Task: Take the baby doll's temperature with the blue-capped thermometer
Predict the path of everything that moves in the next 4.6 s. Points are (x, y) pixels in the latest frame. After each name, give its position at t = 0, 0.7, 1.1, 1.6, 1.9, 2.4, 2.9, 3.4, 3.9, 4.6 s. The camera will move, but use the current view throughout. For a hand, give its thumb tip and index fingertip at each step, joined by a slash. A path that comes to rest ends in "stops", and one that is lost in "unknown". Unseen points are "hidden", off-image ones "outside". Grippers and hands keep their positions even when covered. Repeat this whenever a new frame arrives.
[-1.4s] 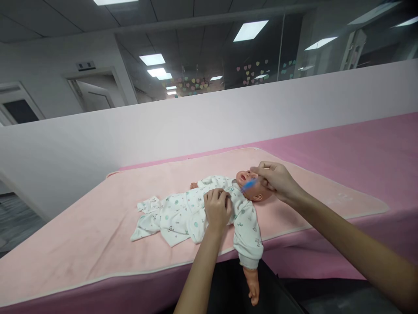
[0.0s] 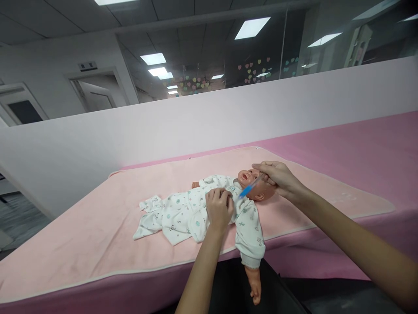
blue-capped glass thermometer: (251, 186) (255, 169) (246, 187) (249, 188) (250, 189) (268, 204) (277, 211) stops
left hand: (227, 197)/(231, 196) (228, 197)/(231, 196) (227, 197)/(231, 196) (228, 197)/(231, 196) (227, 196)/(231, 196) (228, 196)/(231, 196) (232, 194)/(232, 185) (233, 197)/(230, 191) stops
right hand: (252, 164)/(264, 173) (250, 162)/(263, 169) (253, 165)/(265, 172) (258, 166)/(268, 174) (260, 168)/(269, 176) (276, 183)/(286, 192) (261, 178)/(263, 185) (234, 187)/(230, 188) (239, 189)/(234, 186) (239, 192)/(232, 189)

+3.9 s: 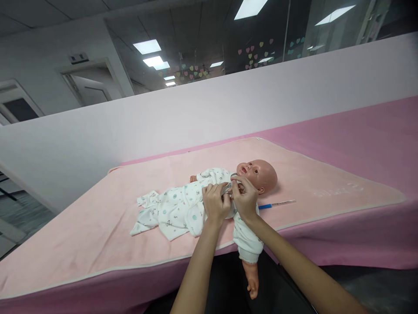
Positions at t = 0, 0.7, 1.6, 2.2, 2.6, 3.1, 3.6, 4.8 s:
left hand: (225, 194)/(229, 185) (228, 188)/(229, 185) (217, 190)/(218, 187) (218, 196)/(216, 190) stops

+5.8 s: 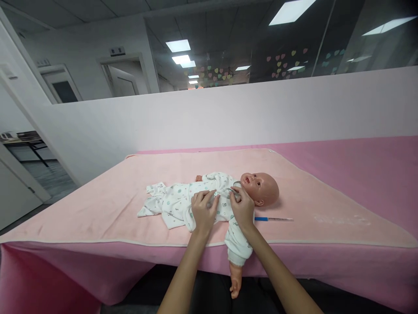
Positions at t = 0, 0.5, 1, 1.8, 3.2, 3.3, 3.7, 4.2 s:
left hand: (217, 196)/(216, 192) (217, 197)/(216, 192) (217, 196)/(216, 191) (217, 197)/(218, 192) (220, 200)/(222, 196) (219, 199)/(222, 196) (220, 200)/(221, 194) (206, 201)/(206, 198)
right hand: (233, 193)/(232, 189) (234, 192)/(231, 189) (234, 191)/(231, 189) (224, 197)/(217, 189) (226, 197)/(222, 198) stops

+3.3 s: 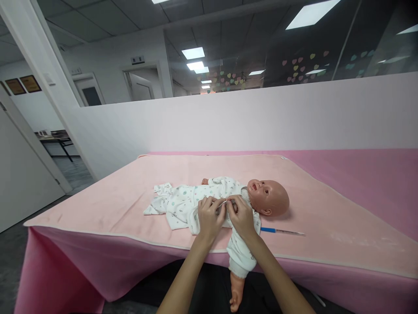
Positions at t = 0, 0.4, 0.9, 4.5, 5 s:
left hand: (224, 204)/(227, 201) (224, 205)/(226, 198) (210, 204)/(210, 201) (219, 182)/(225, 182) (236, 203)/(237, 195)
right hand: (231, 202)/(227, 203) (232, 201)/(227, 202) (231, 201)/(228, 201) (248, 198)/(247, 195) (292, 230)/(289, 227)

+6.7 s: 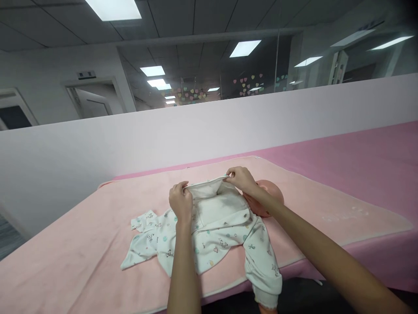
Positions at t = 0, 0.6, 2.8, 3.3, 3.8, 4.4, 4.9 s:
white patterned baby onesie: (204, 233) (204, 228) (205, 231) (205, 231) (211, 229) stops
left hand: (185, 192)/(190, 183) (200, 224)/(212, 212) (215, 191)/(213, 193) (215, 192)/(212, 196) (242, 194)/(239, 197) (223, 187)/(222, 194) (216, 185)/(218, 192)
right hand: (224, 179)/(226, 179) (248, 203)/(247, 208) (263, 181)/(252, 187) (266, 180)/(256, 182) (264, 178)/(252, 186) (263, 181)/(252, 186) (239, 187)/(237, 193)

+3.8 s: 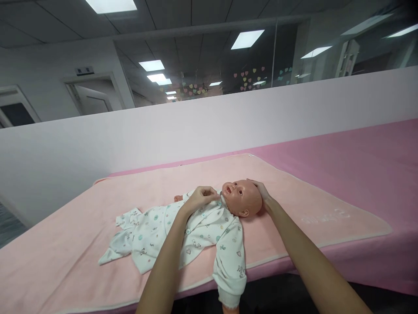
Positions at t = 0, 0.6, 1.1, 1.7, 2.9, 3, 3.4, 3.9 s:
blue-capped glass thermometer: hidden hidden hidden (199, 173) (189, 199) (196, 202) (271, 236) (194, 192)
left hand: (219, 197)/(217, 198) (203, 188)/(202, 195) (197, 186)/(200, 192) (197, 186)/(199, 194) (209, 194)/(209, 193) (209, 194)/(210, 195) (207, 192)/(206, 188) (208, 192)/(208, 190)
right hand: (246, 180)/(234, 187) (245, 183)/(234, 187) (216, 189)/(213, 195) (217, 159)/(216, 165) (219, 193)/(212, 196) (224, 195)/(217, 197) (288, 223)/(283, 227) (217, 178)/(216, 196)

